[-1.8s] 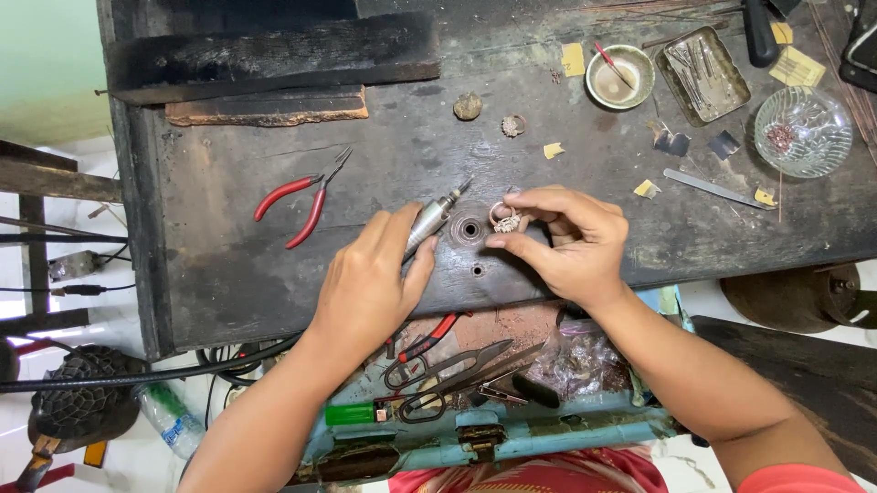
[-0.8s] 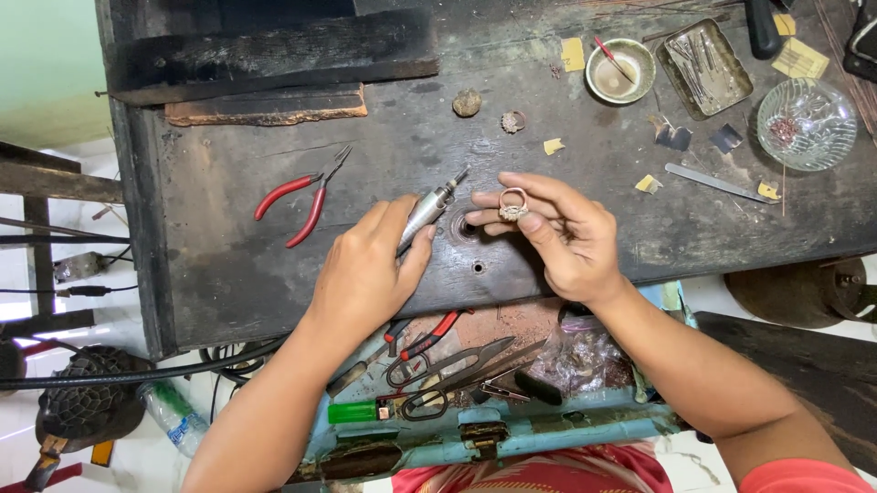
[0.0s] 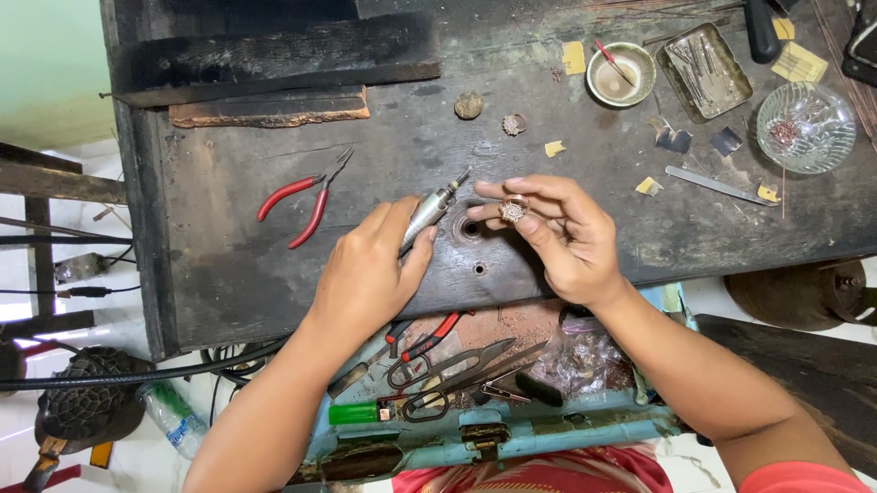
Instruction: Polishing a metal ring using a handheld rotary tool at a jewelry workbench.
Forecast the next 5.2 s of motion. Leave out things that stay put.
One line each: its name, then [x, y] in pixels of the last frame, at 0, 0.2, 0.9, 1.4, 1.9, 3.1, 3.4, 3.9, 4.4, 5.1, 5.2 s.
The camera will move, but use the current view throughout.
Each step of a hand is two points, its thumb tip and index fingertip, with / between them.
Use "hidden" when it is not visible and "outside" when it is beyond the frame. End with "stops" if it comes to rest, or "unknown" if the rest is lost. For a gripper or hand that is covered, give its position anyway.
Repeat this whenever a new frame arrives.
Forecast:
silver rotary tool handpiece: [428, 214] [429, 212] [446, 245] [450, 244] [448, 245] stops
left hand: [428, 235]/[422, 207] [429, 235]/[422, 207] [449, 264]/[443, 238] [452, 262]/[447, 238] [450, 263]/[446, 239] [446, 260]/[441, 239] stops
right hand: [521, 217]/[507, 184] [517, 219]/[512, 183] [510, 212]/[520, 181] [506, 217]/[518, 191] [504, 219]/[519, 191] [504, 219]/[519, 191] [501, 221]/[520, 190] [502, 222]/[520, 192] [504, 221]/[522, 192] [510, 218]/[531, 187] [509, 218]/[530, 187]

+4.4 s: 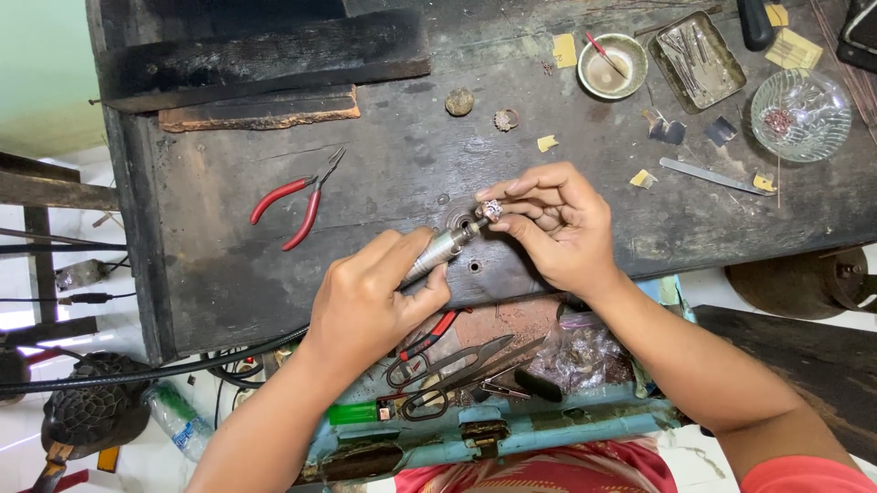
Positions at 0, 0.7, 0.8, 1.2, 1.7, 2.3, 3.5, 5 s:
silver rotary tool handpiece: [438, 248] [434, 247] [436, 247] [431, 246] [424, 246] [437, 250] [436, 231] [421, 231]
left hand: [439, 265]/[436, 243] [438, 264]/[433, 245] [438, 263]/[432, 244] [437, 261]/[430, 242] [430, 259]/[423, 240] [438, 266]/[435, 247] [436, 256]/[425, 223] [424, 253]/[411, 225]

